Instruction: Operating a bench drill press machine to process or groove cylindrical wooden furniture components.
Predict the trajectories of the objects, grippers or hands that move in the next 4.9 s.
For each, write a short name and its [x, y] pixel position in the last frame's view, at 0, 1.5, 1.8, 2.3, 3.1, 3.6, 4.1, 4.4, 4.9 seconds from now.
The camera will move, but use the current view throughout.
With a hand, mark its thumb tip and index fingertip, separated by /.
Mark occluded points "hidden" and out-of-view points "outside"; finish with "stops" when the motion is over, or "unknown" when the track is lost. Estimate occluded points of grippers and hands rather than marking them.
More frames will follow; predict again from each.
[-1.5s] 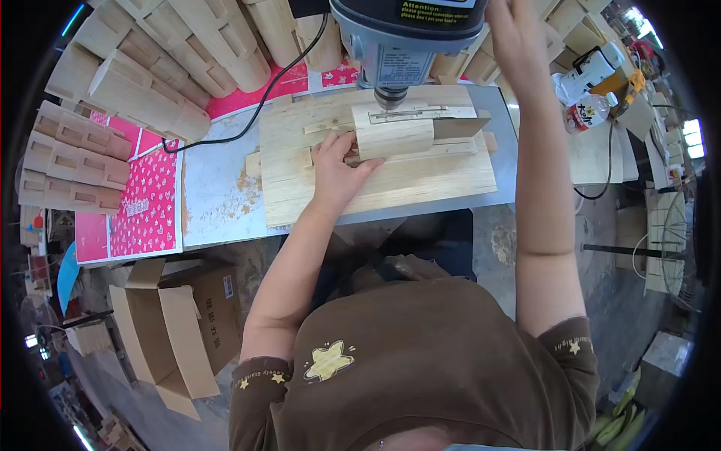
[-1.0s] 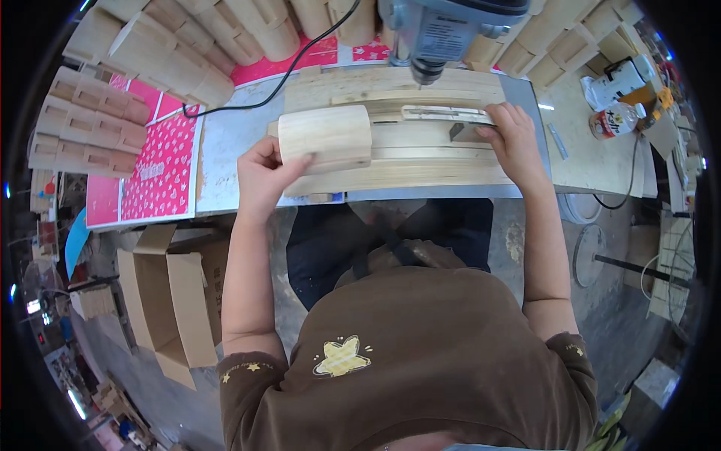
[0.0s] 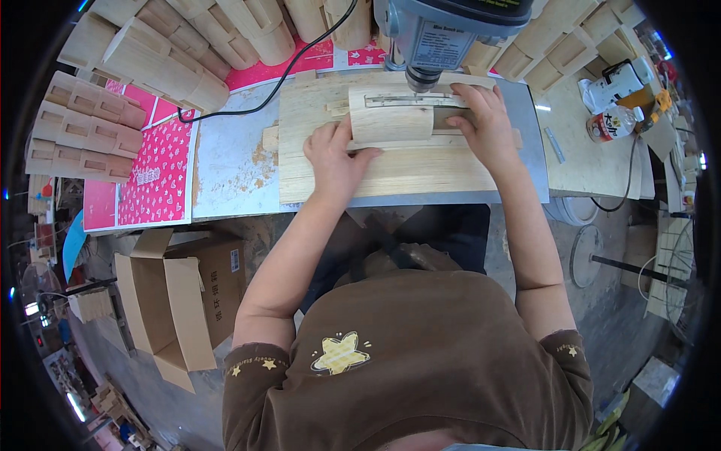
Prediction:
grooved wooden cylinder: [391, 117] [414, 118] [418, 119] [417, 120] [411, 121] [251, 146] [127, 173] [138, 171] [124, 170]
wooden jig with metal guide: [445, 122] [470, 125] [472, 126] [468, 128] [464, 128] [418, 172] stops
metal drill press feed lever: hidden hidden [542, 34] [498, 75] hidden hidden hidden hidden hidden
left hand: [378, 154]/[355, 116] [390, 152]/[377, 116] [396, 152]/[383, 117] [395, 152]/[384, 124] [391, 147]/[379, 125] [228, 154]/[228, 152] [132, 181]/[114, 179] [136, 176]/[124, 173] [143, 108]/[116, 125]
right hand: [456, 116]/[457, 89] outside [566, 17]/[551, 24] [489, 106]/[485, 103] [474, 122]/[479, 104] [475, 163]/[475, 144] [478, 169]/[477, 148] [481, 175]/[481, 152] [478, 178]/[482, 158]

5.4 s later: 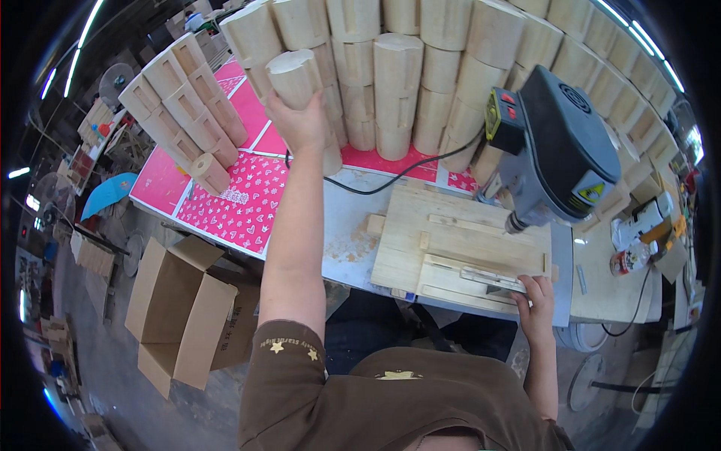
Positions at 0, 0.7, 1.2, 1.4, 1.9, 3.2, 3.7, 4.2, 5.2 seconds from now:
grooved wooden cylinder: [296, 81] [478, 252] [451, 277] [471, 276] [486, 272] [477, 245] [476, 244] [495, 244] [494, 238]
wooden jig with metal guide: [475, 284] [490, 319] [494, 284] [504, 284] [518, 280] [515, 254] [513, 254] [527, 257] [524, 254]
left hand: [320, 93]/[269, 92] [411, 195]/[411, 184] [441, 256]/[438, 242] [456, 242]/[447, 234] [465, 298]/[454, 261] [450, 262]/[448, 231] [449, 263]/[448, 232] [466, 264]/[461, 240] [475, 258]/[472, 223]
right hand: [514, 297]/[522, 280] [532, 311]/[534, 299] [529, 280]/[534, 265] [526, 280]/[530, 264] [524, 276]/[532, 257] unknown

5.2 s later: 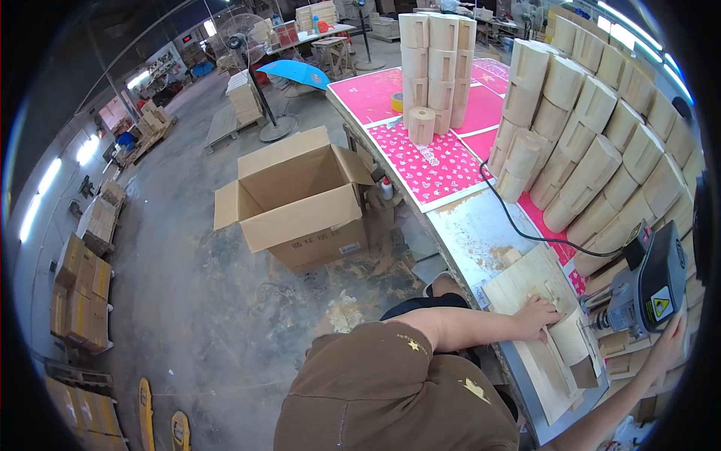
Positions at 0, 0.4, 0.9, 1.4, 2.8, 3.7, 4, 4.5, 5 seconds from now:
grooved wooden cylinder: [569, 336] [572, 336] [544, 321] [522, 310] [556, 323] [554, 322] [563, 338] stops
wooden jig with metal guide: [572, 370] [574, 371] [554, 366] [536, 350] [569, 357] [566, 357] [575, 371] stops
metal drill press feed lever: hidden hidden hidden hidden hidden [639, 348] [630, 351] [617, 355] hidden
left hand: [541, 344]/[562, 316] [547, 345]/[561, 320] [523, 324]/[525, 306] [527, 289]/[508, 296] [530, 327]/[546, 303] [529, 329]/[546, 304] [539, 341]/[556, 315] [535, 343]/[545, 323] [544, 348]/[560, 321]
right hand: [676, 319]/[681, 313] [636, 348]/[642, 339] [577, 378]/[587, 369] [560, 376]/[573, 370] [684, 299]/[682, 294] [645, 352]/[640, 354] [684, 298]/[677, 302] [594, 368]/[597, 364] [668, 349]/[670, 342]

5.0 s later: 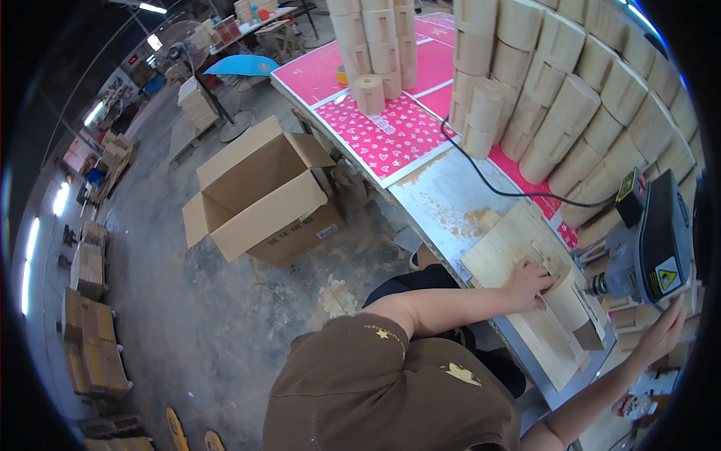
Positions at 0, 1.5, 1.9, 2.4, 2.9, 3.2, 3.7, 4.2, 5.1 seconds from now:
grooved wooden cylinder: [566, 299] [527, 281] [560, 310] [556, 284] [554, 285] [555, 287] [558, 286] [568, 300] [563, 301]
wooden jig with metal guide: [578, 334] [541, 321] [568, 338] [568, 314] [568, 318] [571, 324] [573, 322] [583, 335] [575, 329]
metal drill press feed lever: hidden hidden hidden hidden hidden [639, 319] [620, 317] stops
left hand: [541, 310]/[554, 280] [524, 257]/[505, 265] [537, 309]/[537, 286] [518, 291]/[533, 260] [519, 291]/[534, 262] [519, 295]/[529, 271] [524, 294]/[542, 265] [536, 307]/[553, 279] [532, 303]/[546, 277]
right hand: [674, 305]/[675, 296] [565, 341]/[579, 332] [570, 341]/[585, 331] [574, 316]/[589, 305] [685, 263]/[677, 270] [647, 336]/[642, 329] [600, 333]/[600, 323] [686, 260]/[686, 252] [599, 328]/[601, 325]

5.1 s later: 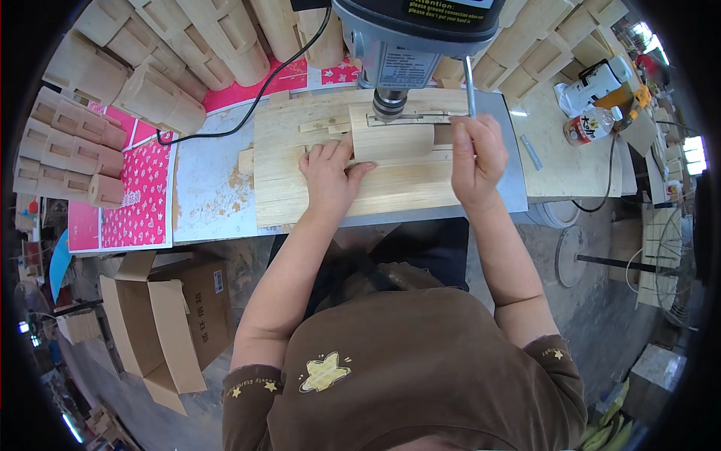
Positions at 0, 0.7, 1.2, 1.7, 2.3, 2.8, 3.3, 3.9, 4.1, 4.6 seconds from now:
grooved wooden cylinder: [393, 135] [390, 132] [261, 170] [267, 173] [80, 196] [84, 180] stops
grooved wooden cylinder: [150, 94] [150, 94] [150, 94] [150, 94] [150, 94] [150, 94] [147, 88] [204, 120] [297, 173] [321, 184]
wooden jig with metal guide: [443, 138] [445, 134] [393, 174] [391, 172] [400, 168] [414, 165] [402, 165] [394, 160] [398, 161] [399, 171]
left hand: [372, 166]/[355, 134] [375, 162]/[358, 138] [240, 173]/[242, 173] [252, 181]/[239, 178] [85, 191]/[71, 197] [88, 171]/[75, 172] [182, 79]/[137, 100] [225, 129]/[177, 104] [291, 172]/[281, 140] [318, 172]/[318, 149]
right hand: [457, 126]/[456, 121] [455, 100]/[457, 81] [438, 158]/[446, 137] [440, 160]/[448, 137] [454, 162]/[460, 140] [463, 167]/[470, 146] [451, 165]/[461, 144] [442, 160]/[450, 136] stops

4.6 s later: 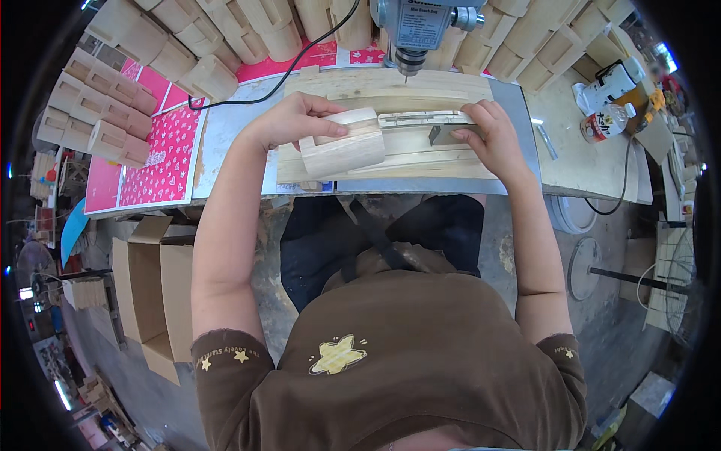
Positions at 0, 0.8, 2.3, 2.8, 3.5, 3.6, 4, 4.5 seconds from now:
grooved wooden cylinder: [342, 144] [400, 141] [385, 110] [384, 109] [413, 109] [413, 109] [390, 109] [396, 107]
wooden jig with metal guide: [417, 142] [451, 147] [441, 118] [440, 118] [464, 117] [465, 118] [426, 108] [443, 103]
metal drill press feed lever: hidden hidden [503, 29] [482, 59] outside [502, 27] [453, 63] [471, 56]
left hand: [340, 134]/[342, 117] [371, 92]/[369, 91] [371, 140]/[354, 107] [369, 141]/[353, 106] [395, 138]/[380, 105] [396, 138]/[380, 104] [383, 136]/[373, 114] [382, 136]/[369, 116]
right hand: [458, 131]/[464, 112] [457, 142]/[459, 121] [521, 17]/[520, 13] [468, 93]/[464, 81] outside [525, 13]/[516, 22] [447, 100]/[451, 88] [462, 87]/[467, 86]

